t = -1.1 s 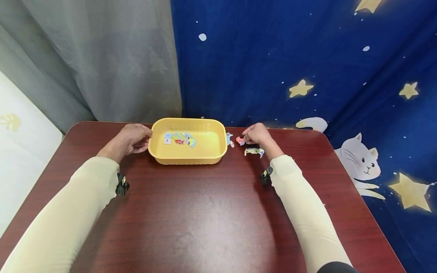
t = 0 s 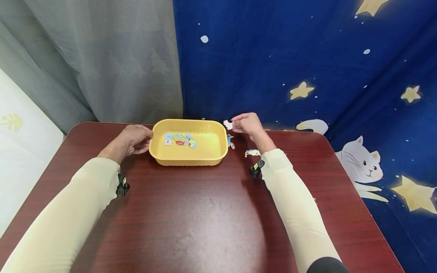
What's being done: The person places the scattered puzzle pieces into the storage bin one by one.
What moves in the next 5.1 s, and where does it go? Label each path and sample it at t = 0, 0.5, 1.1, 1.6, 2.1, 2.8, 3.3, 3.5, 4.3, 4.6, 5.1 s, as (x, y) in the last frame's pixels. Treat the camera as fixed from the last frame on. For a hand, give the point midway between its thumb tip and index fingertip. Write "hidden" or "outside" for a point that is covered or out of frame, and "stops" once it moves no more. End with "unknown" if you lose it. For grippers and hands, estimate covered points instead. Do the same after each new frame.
red puzzle piece: (228, 124) (215, 124) (204, 129) (197, 134) stops
right hand: (229, 122) (215, 121) (203, 126) (199, 131) (199, 134) (199, 131) (200, 126) (204, 122) (226, 120) (227, 128) (225, 138)

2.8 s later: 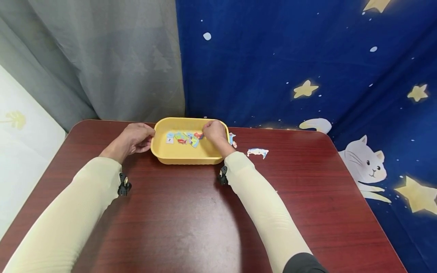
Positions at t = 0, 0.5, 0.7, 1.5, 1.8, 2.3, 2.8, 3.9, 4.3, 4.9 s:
light blue puzzle piece: (232, 139) (232, 139) (232, 139) (232, 139) (232, 139) (232, 139) (231, 138) (234, 132) (233, 126) (227, 124)
right hand: (201, 130) (202, 125) (206, 121) (228, 119) (229, 127) (227, 137) (229, 142) (234, 126) (234, 120) (229, 117)

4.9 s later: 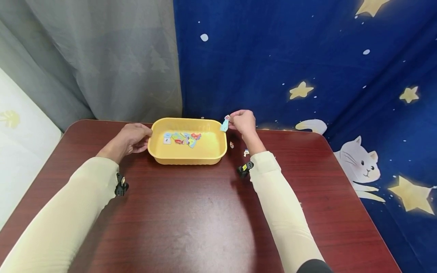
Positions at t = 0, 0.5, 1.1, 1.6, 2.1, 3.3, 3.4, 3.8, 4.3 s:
light blue puzzle piece: (225, 124) (214, 129) (206, 136) (202, 141) stops
right hand: (226, 117) (214, 122) (205, 128) (204, 134) (203, 135) (201, 134) (201, 133) (208, 125) (217, 123)

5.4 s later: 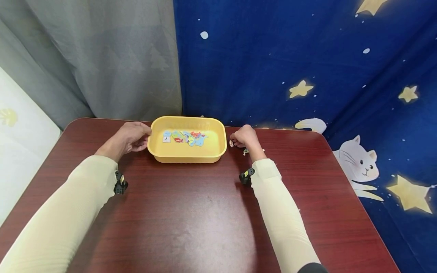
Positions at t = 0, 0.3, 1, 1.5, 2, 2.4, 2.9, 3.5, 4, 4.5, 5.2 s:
tiny red and cream puzzle piece: (231, 143) (231, 143) (230, 143) (234, 137) (229, 127) (218, 125) (208, 132) (205, 139) stops
right hand: (228, 139) (229, 143) (230, 142) (230, 136) (226, 125) (215, 124) (206, 130) (204, 137) (202, 138) (202, 138) (209, 128)

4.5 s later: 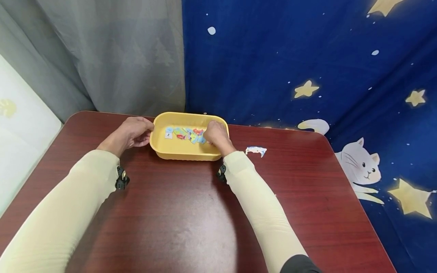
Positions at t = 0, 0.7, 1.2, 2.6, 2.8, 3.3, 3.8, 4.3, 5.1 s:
long white and blue puzzle piece: (257, 150) (257, 150) (257, 150) (257, 150) (257, 150) (261, 152) (260, 153) (259, 144) (252, 126)
right hand: (205, 136) (213, 125) (231, 119) (262, 147) (263, 150) (260, 155) (260, 156) (260, 147) (257, 125)

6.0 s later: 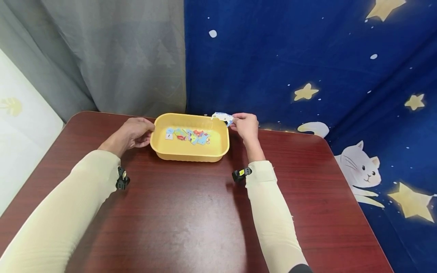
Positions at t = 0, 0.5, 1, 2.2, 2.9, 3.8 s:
long white and blue puzzle piece: (223, 118) (208, 121) (192, 134) (178, 143) stops
right hand: (229, 117) (215, 121) (200, 132) (185, 141) (186, 138) (187, 134)

